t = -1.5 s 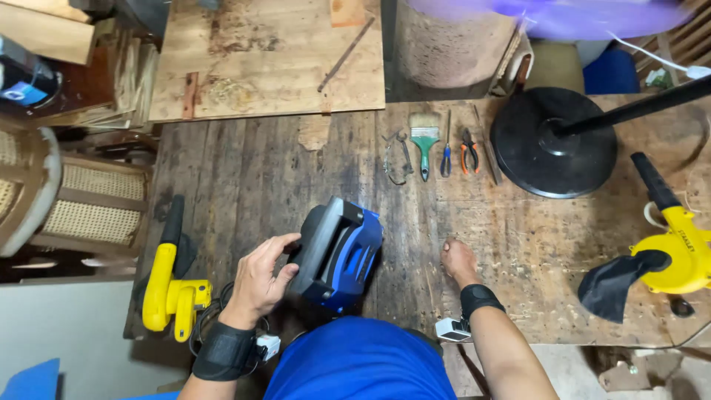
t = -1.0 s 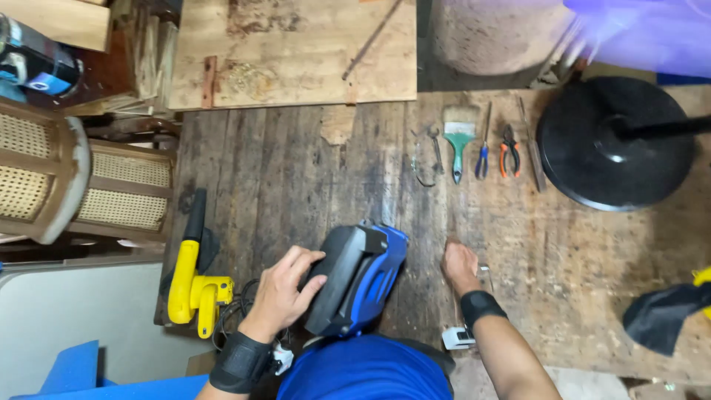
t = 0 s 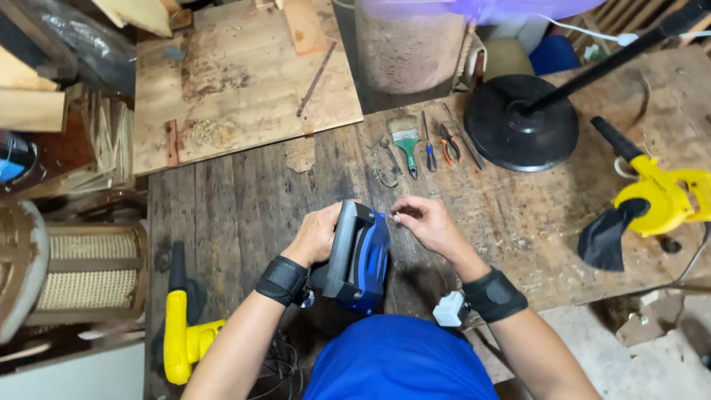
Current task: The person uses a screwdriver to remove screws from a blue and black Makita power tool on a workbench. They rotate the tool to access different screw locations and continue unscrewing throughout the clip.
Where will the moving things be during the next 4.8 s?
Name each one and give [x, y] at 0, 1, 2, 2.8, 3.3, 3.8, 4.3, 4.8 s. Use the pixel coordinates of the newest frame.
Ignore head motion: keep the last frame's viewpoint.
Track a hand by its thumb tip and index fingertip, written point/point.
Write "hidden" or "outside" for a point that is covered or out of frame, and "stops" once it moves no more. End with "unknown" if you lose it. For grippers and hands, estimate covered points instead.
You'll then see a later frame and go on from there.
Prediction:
small metal hex key screwdriver: [393, 216] [378, 217] [377, 219] [373, 220] [371, 218] [371, 220] [385, 216] hidden
left hand: [356, 226]/[359, 206] [351, 223]/[354, 209] [347, 223]/[346, 214] [344, 224]/[341, 218] [343, 224]/[342, 216] [344, 224]/[344, 217] [343, 225]/[345, 212] [339, 222]/[342, 214]
right hand: [399, 218]/[394, 212] [379, 223]/[379, 217] [377, 226]/[379, 220] [374, 223]/[380, 226] [375, 223]/[382, 223] [374, 224]/[379, 223] [392, 216]/[394, 230] [475, 267]/[482, 268]

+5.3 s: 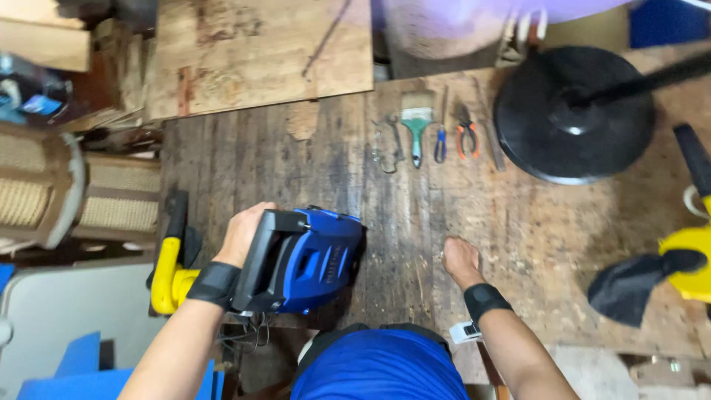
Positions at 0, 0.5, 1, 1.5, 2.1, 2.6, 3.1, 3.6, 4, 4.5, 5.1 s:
blue and black power tool: [300, 261] [294, 265] [298, 259] [309, 266] [294, 272] [291, 272] [283, 275] [275, 278] [267, 290] [285, 285] [291, 284]
small metal hex key screwdriver: hidden hidden [402, 234] [348, 227] [330, 234] [323, 234] [318, 233] [322, 233] [322, 234] [323, 235] [321, 246]
left hand: [278, 226]/[277, 217] [278, 229]/[276, 213] [292, 224]/[286, 216] [298, 232]/[295, 221] [295, 248]/[309, 223] [290, 244]/[304, 226] [291, 255]/[296, 221] [253, 243]/[271, 214] [281, 262]/[290, 238] [304, 248]/[306, 238] [305, 240]/[302, 237]
right hand: [451, 252]/[449, 247] [439, 257]/[441, 253] [404, 233]/[402, 224] [362, 229]/[360, 220] [341, 238]/[347, 233] [332, 237]/[341, 234] [325, 234]/[335, 232] [332, 231]/[339, 225] [330, 234]/[338, 232] [330, 233]/[333, 235] [322, 265]/[324, 241]

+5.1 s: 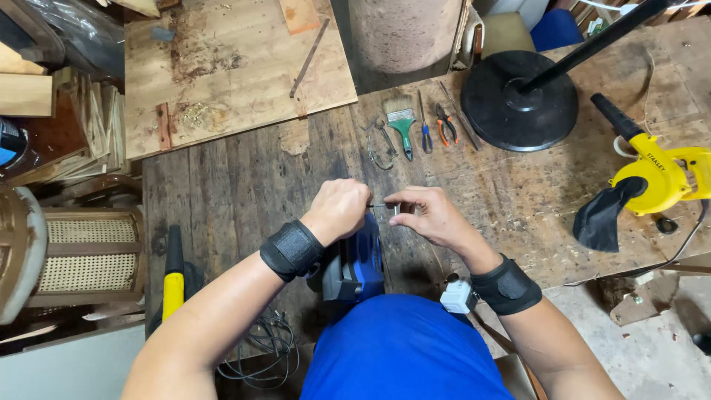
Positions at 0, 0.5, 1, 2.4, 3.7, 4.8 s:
small metal hex key screwdriver: [386, 206] [380, 209] [384, 208] [391, 206] [400, 202] [401, 195]
left hand: [362, 209]/[358, 207] [358, 206]/[357, 205] [362, 206]/[359, 206] [374, 206]/[370, 206] [380, 207]/[376, 206] [381, 202]/[377, 202]
right hand: [391, 224]/[386, 201] [391, 205]/[392, 207] [393, 214]/[392, 194] [404, 222]/[398, 204] [406, 199]/[404, 185] [413, 204]/[407, 193]

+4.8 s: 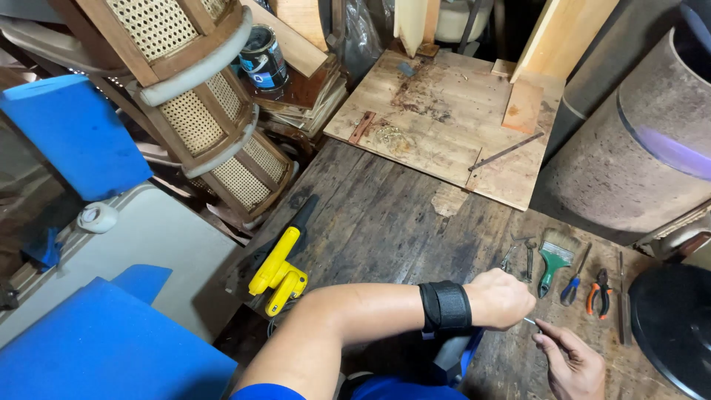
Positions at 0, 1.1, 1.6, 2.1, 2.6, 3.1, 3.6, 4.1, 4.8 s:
right hand: [539, 338]/[539, 325] [535, 325]/[544, 309] [528, 324]/[529, 319] [530, 335]/[535, 320] [530, 329]/[537, 309] [535, 327]/[539, 317] [528, 338]/[533, 319] [527, 341]/[531, 320] [529, 329]/[536, 310]

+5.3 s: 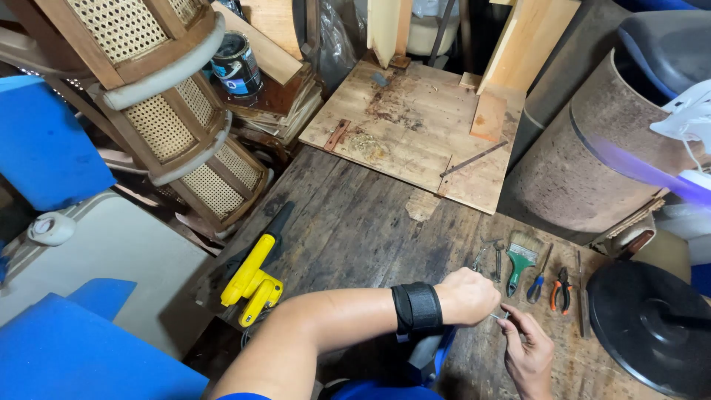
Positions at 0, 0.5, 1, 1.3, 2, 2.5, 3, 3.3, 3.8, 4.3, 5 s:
right hand: [503, 321]/[506, 306] [499, 319]/[493, 322] [498, 333]/[503, 315] [498, 333]/[501, 317] [504, 321]/[495, 318] [497, 325]/[504, 307] [500, 320]/[508, 304] [499, 318]/[506, 303] [499, 318]/[503, 305] [497, 317]/[503, 306] [488, 314]/[504, 315]

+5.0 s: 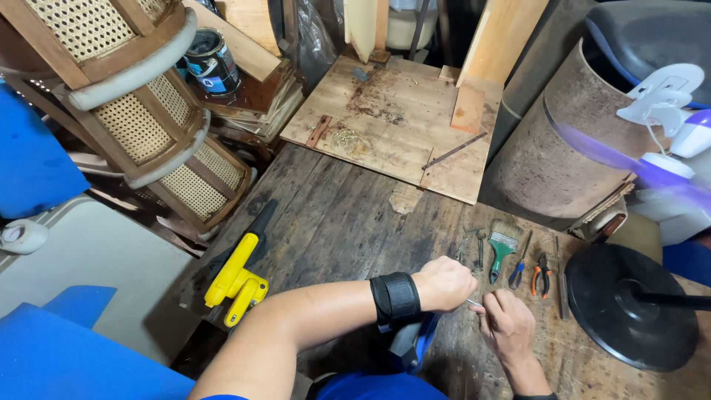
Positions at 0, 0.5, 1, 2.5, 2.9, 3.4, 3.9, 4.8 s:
small metal hex key screwdriver: [473, 303] [475, 296] [470, 305] [469, 303] [470, 302] [470, 303] [466, 305] [458, 295]
left hand: [466, 296]/[459, 291] [462, 295]/[456, 292] [461, 295]/[456, 292] [460, 295]/[456, 292] [461, 294]/[456, 291] [458, 292]/[455, 290] [457, 294]/[454, 289] [451, 291]/[455, 280]
right hand: [472, 304]/[487, 304] [479, 295]/[488, 308] [476, 311]/[479, 328] [475, 305]/[483, 335] [476, 302]/[487, 332] [474, 314]/[480, 301] [461, 316]/[471, 303] [465, 306]/[463, 309]

